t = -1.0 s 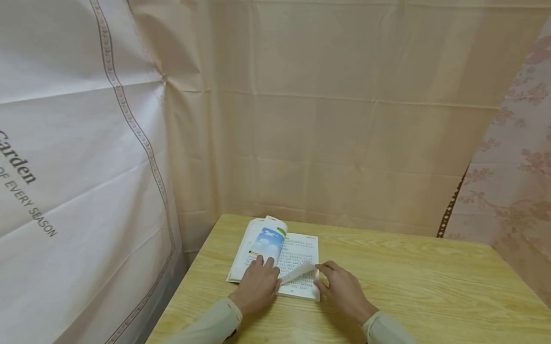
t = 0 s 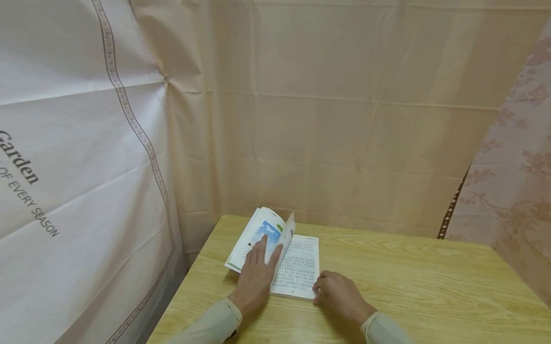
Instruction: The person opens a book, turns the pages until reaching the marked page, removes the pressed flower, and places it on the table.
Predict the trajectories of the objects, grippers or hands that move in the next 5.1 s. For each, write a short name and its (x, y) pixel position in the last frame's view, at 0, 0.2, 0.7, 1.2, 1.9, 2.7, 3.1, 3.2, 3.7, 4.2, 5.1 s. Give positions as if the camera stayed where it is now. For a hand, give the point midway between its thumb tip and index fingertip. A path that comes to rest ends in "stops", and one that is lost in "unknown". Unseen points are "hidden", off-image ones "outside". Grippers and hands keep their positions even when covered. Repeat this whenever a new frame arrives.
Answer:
left hand: (273, 256) (275, 257) (274, 277) (280, 285) (279, 284) (274, 273) (267, 265) (268, 263) (275, 262) (267, 272) (281, 291)

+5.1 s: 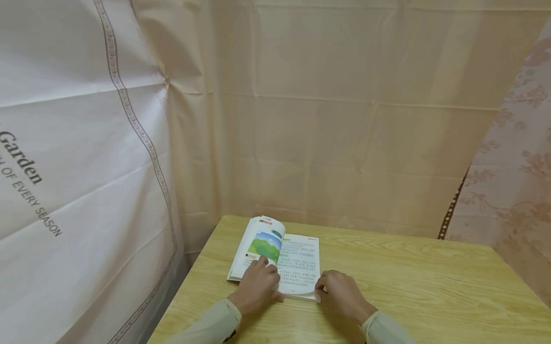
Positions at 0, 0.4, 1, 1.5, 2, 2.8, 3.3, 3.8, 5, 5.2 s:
left hand: (281, 291) (281, 290) (280, 281) (273, 260) (276, 262) (281, 286) (283, 287) (280, 283) (271, 272) (274, 273)
right hand: (319, 292) (318, 292) (318, 277) (313, 292) (314, 295) (318, 292) (318, 290) (316, 276) (313, 296) (313, 297)

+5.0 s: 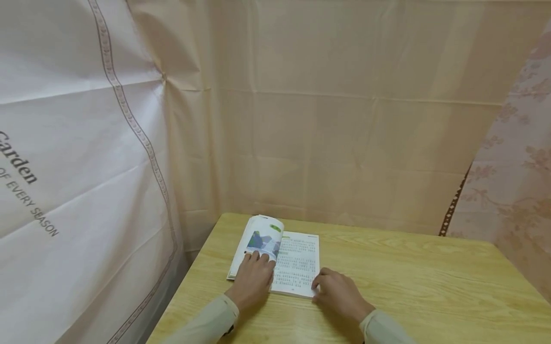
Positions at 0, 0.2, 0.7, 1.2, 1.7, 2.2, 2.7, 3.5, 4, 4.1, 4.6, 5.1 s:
left hand: (271, 270) (274, 271) (274, 275) (280, 287) (276, 278) (273, 253) (270, 261) (277, 274) (284, 283) (283, 282) (275, 253) (272, 262)
right hand: (313, 294) (313, 295) (316, 291) (316, 287) (317, 270) (313, 289) (313, 294) (317, 290) (316, 283) (316, 282) (315, 284) (313, 294)

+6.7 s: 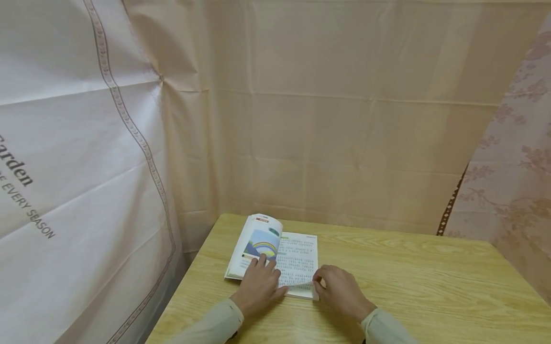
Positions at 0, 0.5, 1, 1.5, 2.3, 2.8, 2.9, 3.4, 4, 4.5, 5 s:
left hand: (281, 283) (274, 263) (271, 254) (271, 268) stops
right hand: (314, 283) (315, 280) (311, 295) (311, 294) (301, 274) (300, 268) (299, 268) (299, 265) (302, 268) (305, 267) (309, 267)

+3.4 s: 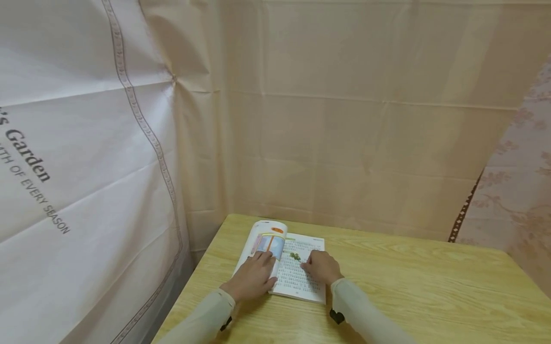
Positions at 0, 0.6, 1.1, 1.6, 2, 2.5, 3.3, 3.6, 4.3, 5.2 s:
small pressed flower: (297, 258) (297, 263) (301, 258) (307, 258) (310, 258) (314, 258) (326, 261) (332, 262) (344, 263) (361, 271)
right hand: (306, 267) (309, 270) (312, 269) (317, 270) (320, 270) (325, 270) (338, 272) (343, 273) (354, 275) (371, 285)

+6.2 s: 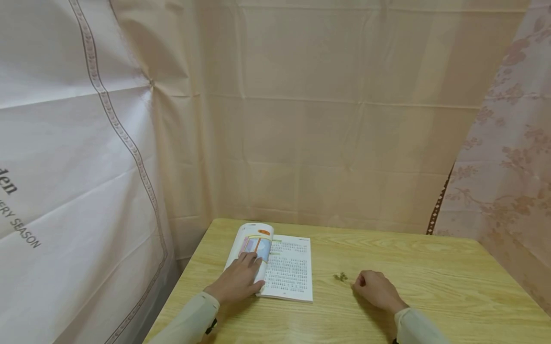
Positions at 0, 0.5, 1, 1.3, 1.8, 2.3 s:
purple-covered illustrated book: (269, 262) (269, 262) (268, 261) (269, 261) (274, 259) (287, 260)
left hand: (263, 269) (263, 270) (265, 277) (261, 266) (253, 246) (287, 264)
right hand: (359, 287) (355, 288) (339, 291) (317, 297) (314, 302) (312, 300)

